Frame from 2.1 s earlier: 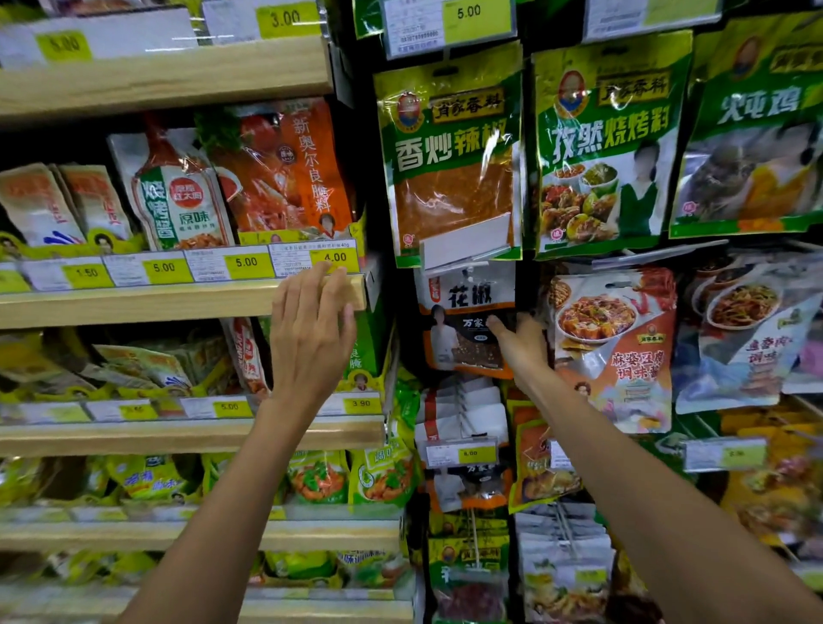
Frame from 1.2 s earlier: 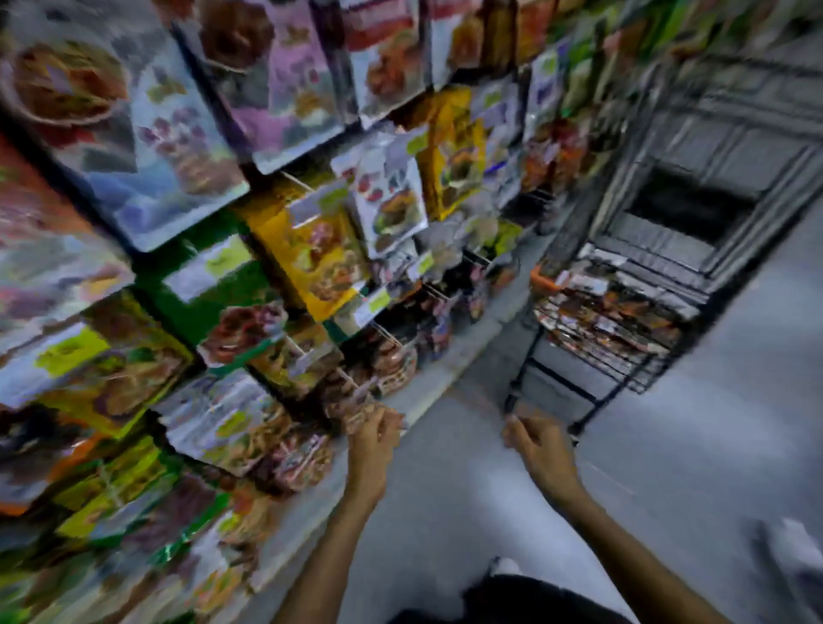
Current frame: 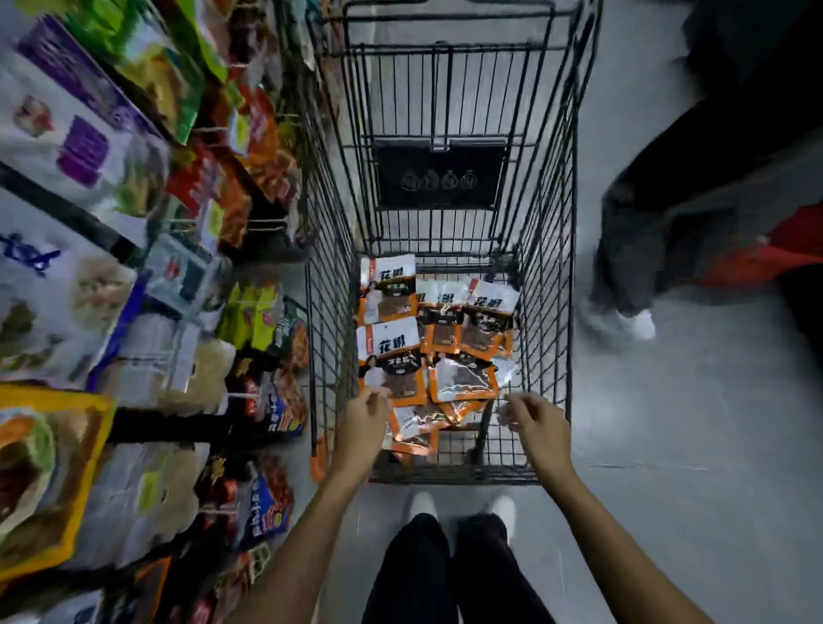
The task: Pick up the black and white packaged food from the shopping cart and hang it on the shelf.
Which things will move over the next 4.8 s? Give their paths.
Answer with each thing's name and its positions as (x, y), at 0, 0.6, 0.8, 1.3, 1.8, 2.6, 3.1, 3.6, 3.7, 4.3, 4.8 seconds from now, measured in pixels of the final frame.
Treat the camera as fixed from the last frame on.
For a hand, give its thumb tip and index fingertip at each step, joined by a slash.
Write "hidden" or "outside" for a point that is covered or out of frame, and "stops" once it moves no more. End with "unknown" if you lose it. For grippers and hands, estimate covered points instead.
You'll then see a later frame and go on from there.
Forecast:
black and white peppercorn packet: (465, 377) (462, 375) (464, 378) (469, 386) (477, 389) (482, 373) hidden hidden hidden hidden hidden
black and white peppercorn packet: (391, 360) (392, 359) (394, 364) (402, 374) (404, 376) (320, 399) hidden hidden hidden hidden hidden
left hand: (384, 390)/(393, 397) (390, 370)/(365, 365) (394, 380)/(372, 370) (404, 387)/(368, 376) (408, 382)/(380, 381) (334, 431)/(311, 424) unknown
right hand: (511, 396)/(502, 406) (461, 371)/(488, 376) (461, 384)/(491, 383) (459, 388)/(468, 398) (474, 404)/(481, 401) (487, 386)/(493, 384) outside unknown

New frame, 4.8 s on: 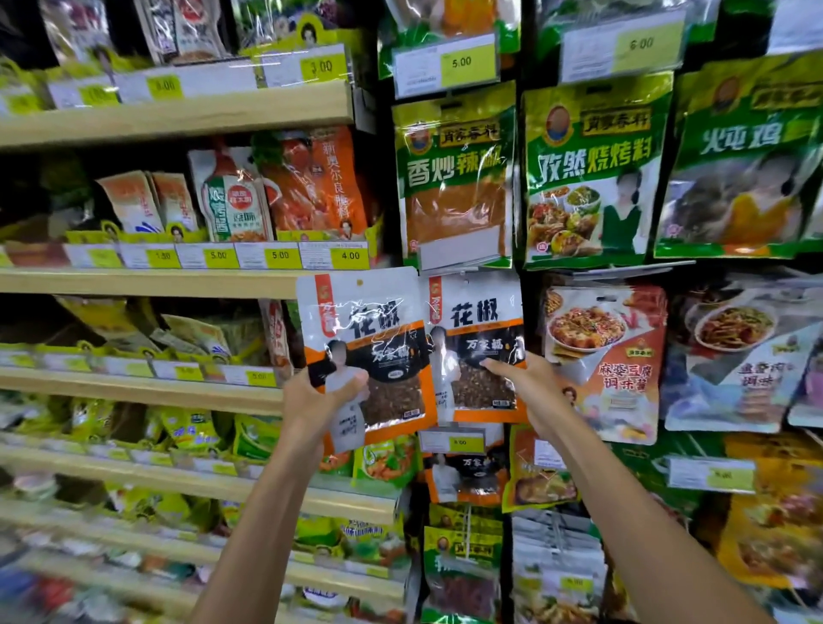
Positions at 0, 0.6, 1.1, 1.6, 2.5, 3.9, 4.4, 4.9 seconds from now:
black and white peppercorn packet: (476, 345) (481, 322) (481, 322) hidden hidden hidden hidden hidden
black and white peppercorn packet: (366, 356) (405, 384) (470, 367) (464, 347) (466, 334) hidden hidden hidden
left hand: (364, 372)/(349, 362) (397, 400)/(376, 393) (361, 293)/(355, 284) (352, 284)/(346, 267) (352, 289)/(346, 267) outside outside outside
right hand: (480, 357)/(491, 351) (505, 355)/(504, 358) (497, 355)/(490, 364) (491, 337)/(483, 345) (489, 316)/(497, 319) outside unknown

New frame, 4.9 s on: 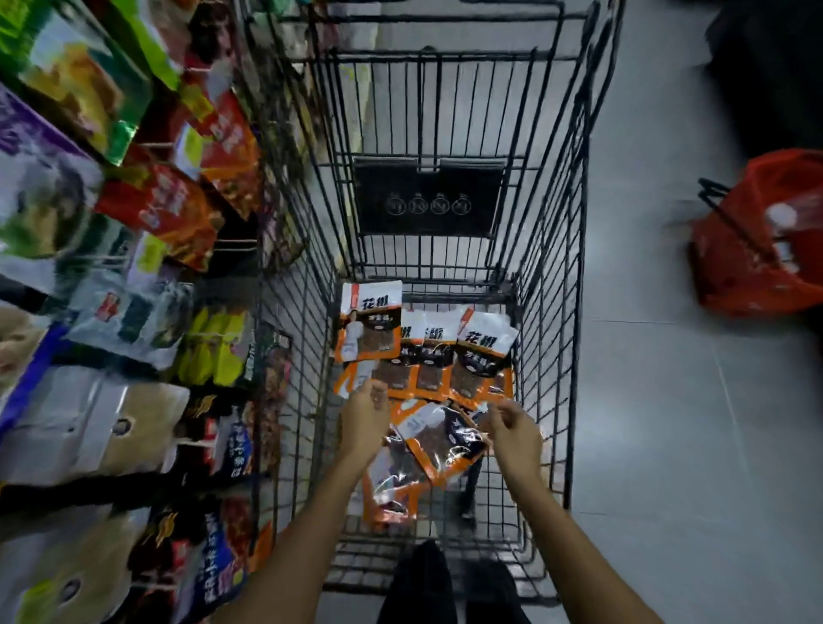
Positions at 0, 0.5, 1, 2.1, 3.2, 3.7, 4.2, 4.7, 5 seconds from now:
black and white peppercorn packet: (481, 356) (481, 359) (483, 387) (488, 398) hidden hidden hidden hidden hidden
black and white peppercorn packet: (395, 367) (396, 370) (398, 381) (397, 398) hidden hidden hidden hidden hidden
left hand: (383, 391)/(384, 390) (384, 371)/(357, 363) (390, 399)/(357, 384) (386, 430)/(379, 415) unknown
right hand: (492, 407)/(484, 409) (473, 377)/(488, 379) (480, 405)/(486, 414) (486, 415)/(493, 405) unknown

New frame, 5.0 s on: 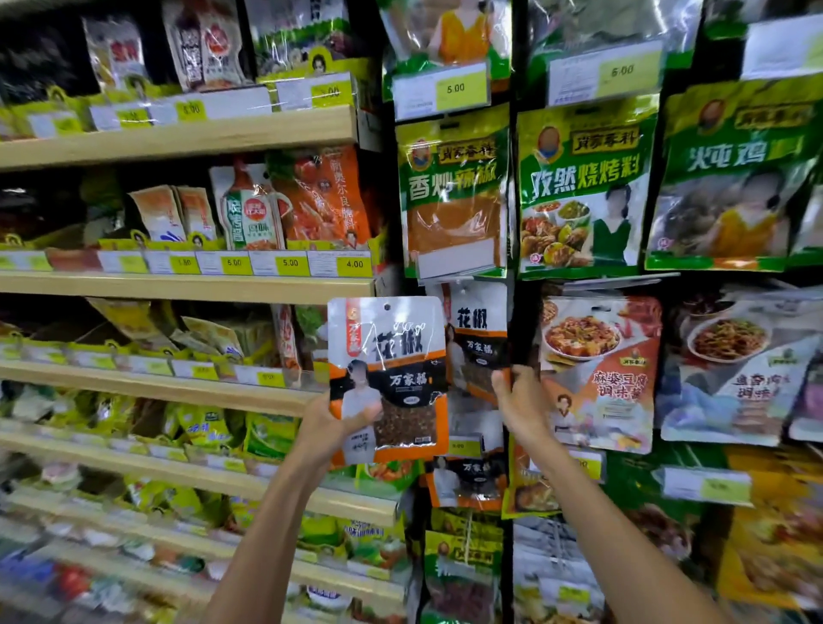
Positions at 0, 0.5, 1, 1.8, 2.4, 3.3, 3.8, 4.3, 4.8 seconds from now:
black and white peppercorn packet: (477, 337) (460, 288) hidden hidden hidden hidden hidden hidden hidden
black and white peppercorn packet: (388, 378) (436, 377) (458, 358) (462, 353) (469, 336) (494, 335) stops
left hand: (380, 407)/(374, 400) (406, 361)/(401, 360) (356, 286)/(352, 273) (355, 294)/(350, 276) (357, 295)/(350, 276) outside outside outside outside
right hand: (493, 362)/(501, 371) (468, 359)/(462, 358) (485, 343)/(480, 345) (490, 339)/(485, 342) (490, 315)/(505, 327) outside unknown

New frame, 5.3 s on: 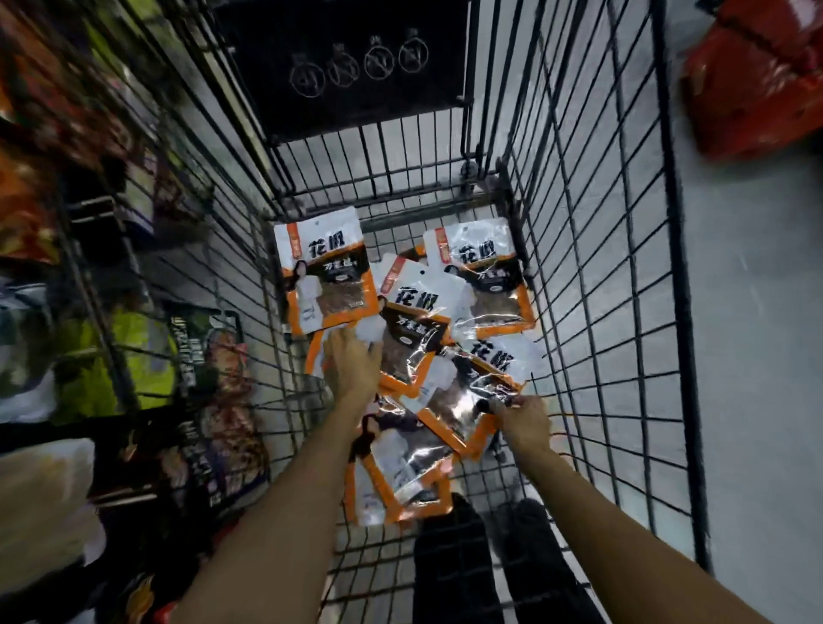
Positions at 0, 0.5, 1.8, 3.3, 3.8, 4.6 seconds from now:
black and white peppercorn packet: (473, 390) (488, 388) (515, 480) hidden hidden hidden
black and white peppercorn packet: (411, 324) (415, 350) outside hidden hidden hidden
left hand: (377, 338)/(352, 324) (402, 362)/(356, 346) outside unknown
right hand: (488, 396)/(496, 410) (484, 397)/(487, 399) (594, 545)/(583, 498) unknown

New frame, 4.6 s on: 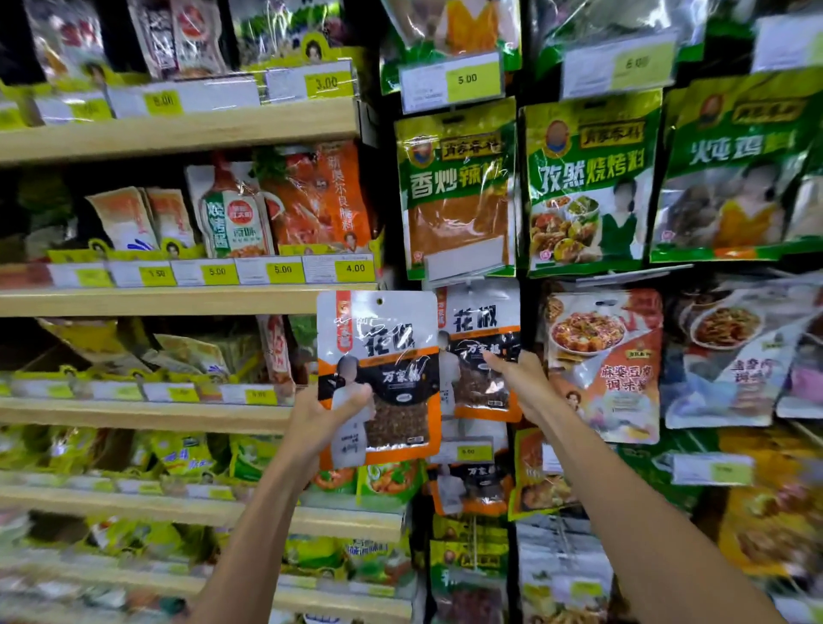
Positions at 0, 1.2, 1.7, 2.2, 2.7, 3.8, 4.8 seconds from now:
black and white peppercorn packet: (379, 377) (478, 358) (471, 351) (472, 336) (472, 336) hidden hidden
left hand: (368, 389)/(364, 384) (358, 297)/(354, 282) (359, 295)/(355, 281) (368, 305)/(369, 284) (679, 560)/(691, 569) outside outside
right hand: (483, 346)/(498, 346) (502, 337)/(494, 346) (494, 330)/(488, 341) (511, 340)/(528, 332) outside unknown

